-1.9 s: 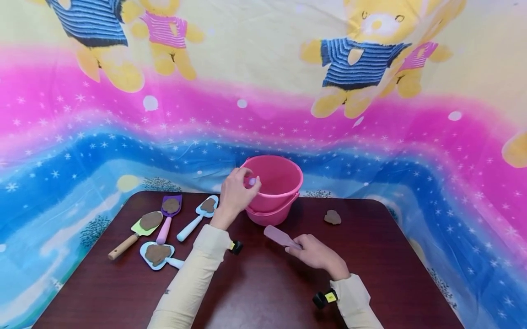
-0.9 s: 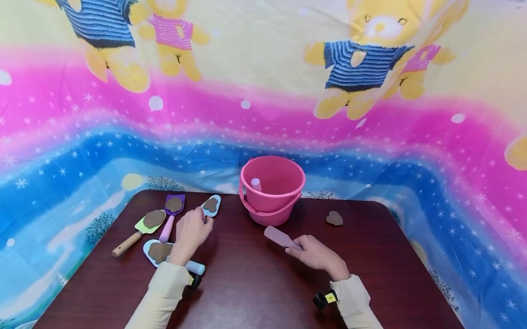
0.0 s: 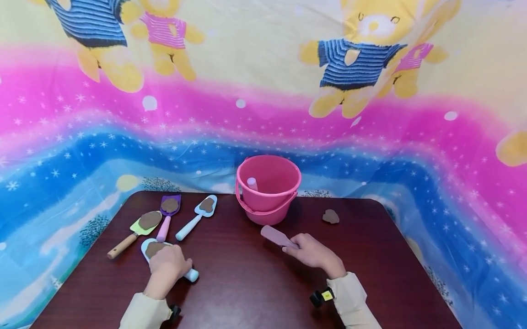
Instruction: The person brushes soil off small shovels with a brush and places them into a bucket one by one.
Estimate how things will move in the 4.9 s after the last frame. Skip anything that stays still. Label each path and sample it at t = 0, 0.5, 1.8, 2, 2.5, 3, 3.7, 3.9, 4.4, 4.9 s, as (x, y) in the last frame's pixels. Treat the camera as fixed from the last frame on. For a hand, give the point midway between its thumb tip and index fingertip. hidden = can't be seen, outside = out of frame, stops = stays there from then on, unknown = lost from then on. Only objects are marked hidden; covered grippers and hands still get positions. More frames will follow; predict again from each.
pink cleaning brush: (281, 239) (281, 239) (281, 238) (280, 235) (277, 229) (270, 228) (264, 232) (264, 232) (266, 232) (269, 230)
wide light blue shovel: (168, 259) (162, 259) (177, 244) (193, 243) (230, 244) (253, 232) (248, 231) (247, 230) (246, 230) (243, 229)
left hand: (186, 262) (170, 270) (176, 260) (191, 258) (225, 255) (246, 242) (246, 240) (245, 239) (244, 240) (239, 240)
right hand: (293, 255) (291, 255) (290, 254) (289, 251) (284, 247) (273, 247) (270, 252) (271, 252) (274, 250) (276, 249)

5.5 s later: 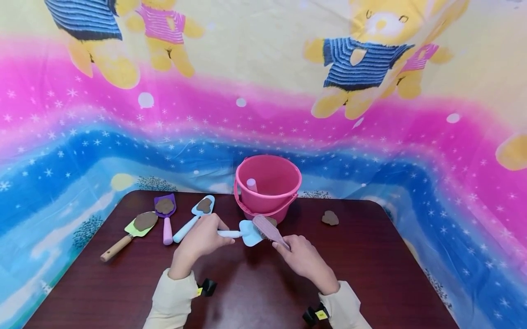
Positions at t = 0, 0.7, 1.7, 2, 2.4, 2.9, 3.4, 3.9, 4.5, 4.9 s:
pink cleaning brush: (272, 232) (279, 229) (263, 233) (266, 232) (270, 229) (278, 224) (284, 223) stops
wide light blue shovel: (240, 234) (236, 235) (249, 233) (248, 231) (245, 228) (241, 228) (240, 230) (242, 232) (246, 231) (249, 229)
right hand: (280, 252) (286, 248) (270, 254) (272, 253) (277, 250) (284, 245) (290, 242) (292, 240) (288, 239) (285, 240)

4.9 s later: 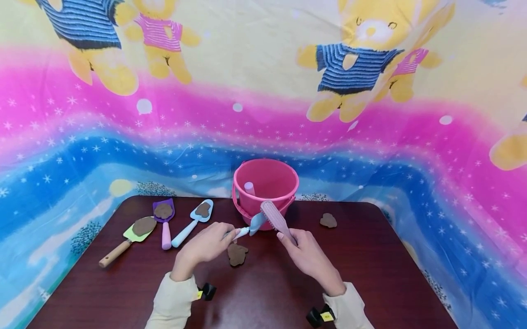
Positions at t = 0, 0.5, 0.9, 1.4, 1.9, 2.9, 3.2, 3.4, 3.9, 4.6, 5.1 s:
pink cleaning brush: (278, 223) (274, 225) (271, 227) (268, 228) (272, 226) (282, 223) (282, 223) (282, 221) (268, 229) (274, 225) (280, 223)
right hand: (282, 242) (278, 245) (276, 248) (274, 250) (277, 247) (285, 242) (287, 242) (286, 242) (273, 250) (280, 247) (285, 243)

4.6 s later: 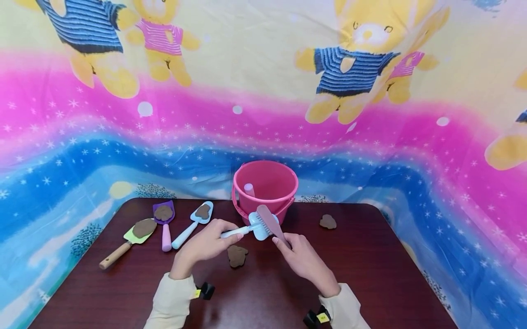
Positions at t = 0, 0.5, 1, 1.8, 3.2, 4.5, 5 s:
pink cleaning brush: (273, 226) (279, 223) (285, 221) (272, 225) (277, 221) (277, 220) (271, 225)
right hand: (280, 248) (285, 244) (289, 241) (276, 246) (281, 244) (281, 241) (274, 246)

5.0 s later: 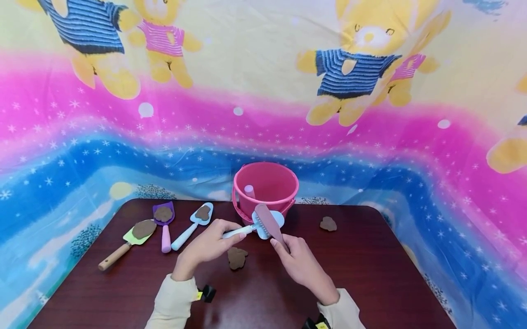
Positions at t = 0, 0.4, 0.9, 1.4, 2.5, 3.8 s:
pink cleaning brush: (272, 227) (269, 228) (272, 226) (282, 220) (288, 227) (278, 246)
wide light blue shovel: (251, 228) (251, 228) (249, 227) (243, 224) (236, 212) (258, 194)
left hand: (249, 238) (249, 238) (246, 238) (239, 234) (235, 221) (261, 200)
right hand: (275, 248) (277, 252) (278, 249) (287, 242) (294, 248) (288, 264)

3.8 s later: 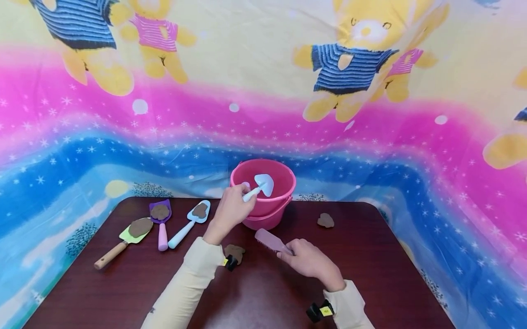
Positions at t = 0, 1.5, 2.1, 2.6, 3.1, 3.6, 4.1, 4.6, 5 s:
wide light blue shovel: (254, 192) (250, 190) (259, 190) (280, 187) stops
narrow light blue shovel: (191, 224) (191, 224) (191, 224) (191, 224) (190, 225) (192, 225) (191, 230) (193, 232) (204, 243)
left hand: (257, 198) (256, 190) (257, 189) (218, 194) (193, 227) (192, 234) (192, 236) (193, 237) (205, 245)

